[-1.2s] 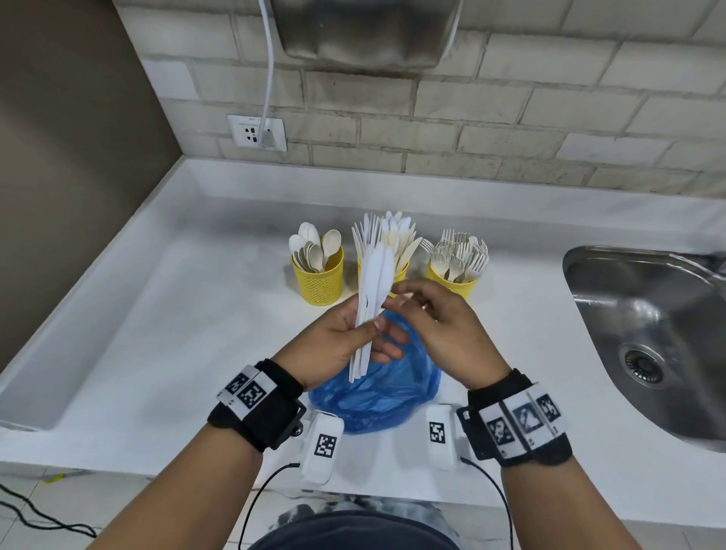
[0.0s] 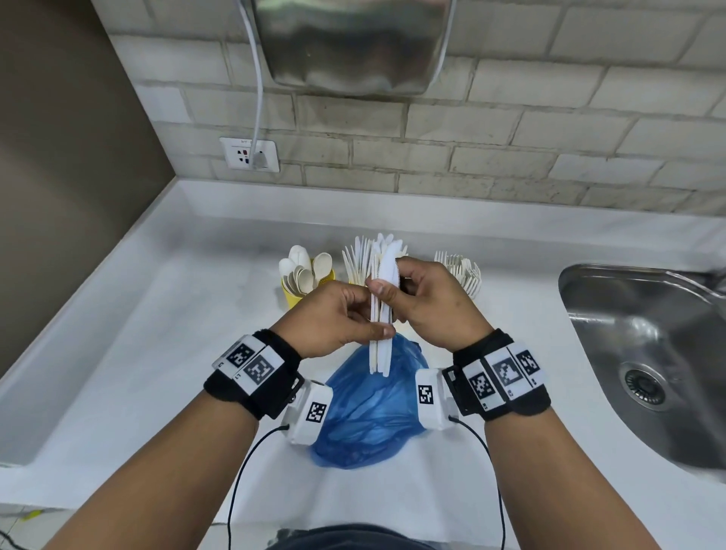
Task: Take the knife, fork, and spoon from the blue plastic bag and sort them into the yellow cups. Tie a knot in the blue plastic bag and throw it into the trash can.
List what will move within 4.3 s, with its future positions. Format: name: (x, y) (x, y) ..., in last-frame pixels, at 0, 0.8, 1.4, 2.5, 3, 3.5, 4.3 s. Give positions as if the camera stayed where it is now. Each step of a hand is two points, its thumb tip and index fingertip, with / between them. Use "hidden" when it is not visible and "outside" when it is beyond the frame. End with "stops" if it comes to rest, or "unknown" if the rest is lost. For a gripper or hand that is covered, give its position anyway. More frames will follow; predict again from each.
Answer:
bunch of white plastic knives: (382, 311) (368, 243) (381, 273) hidden hidden hidden hidden
blue plastic bag: (369, 408) (369, 408) (369, 408) (369, 408) (369, 408) (380, 401) (416, 371)
left hand: (390, 331)/(394, 322) (380, 258)/(378, 251) (384, 292)/(376, 285) (406, 268)/(422, 247) (386, 274)/(391, 261) (368, 371)/(367, 363) (403, 369)/(394, 367)
right hand: (373, 278)/(376, 288) (399, 307)/(387, 295) (400, 309)/(388, 297) (394, 313)/(392, 296) (402, 323)/(398, 314) (398, 381)/(406, 334) (446, 395)/(452, 326)

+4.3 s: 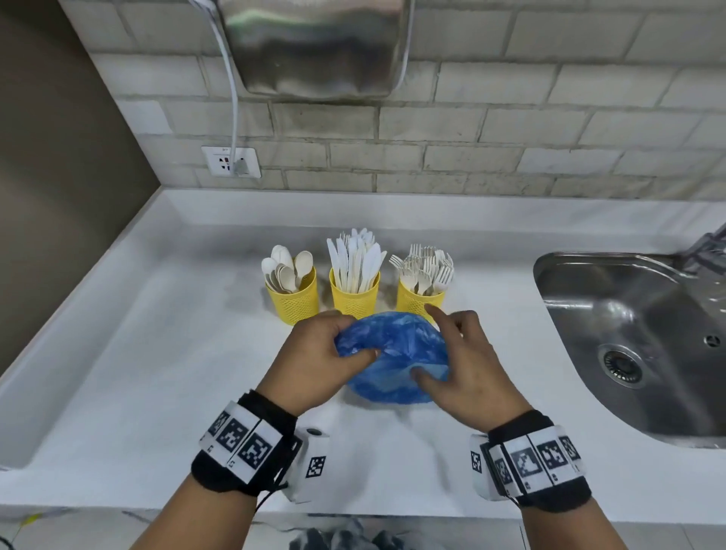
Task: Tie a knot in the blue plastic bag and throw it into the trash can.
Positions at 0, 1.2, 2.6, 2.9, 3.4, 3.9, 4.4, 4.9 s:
blue plastic bag: (392, 356) (465, 383) (417, 331) (388, 341) (440, 387) (416, 359) (414, 371) (440, 407)
left hand: (376, 351)/(367, 349) (459, 395)/(446, 423) (411, 362)/(396, 376) (380, 333)/(388, 320) (381, 372)/(402, 398) (409, 358)/(406, 363) (386, 363)/(398, 374) (424, 406)/(442, 411)
right hand: (419, 375)/(424, 311) (482, 372)/(447, 337) (441, 312)/(444, 320) (403, 389)/(403, 379) (478, 370)/(468, 374) (428, 380)/(415, 379) (454, 445)/(440, 445) (431, 369)/(426, 389)

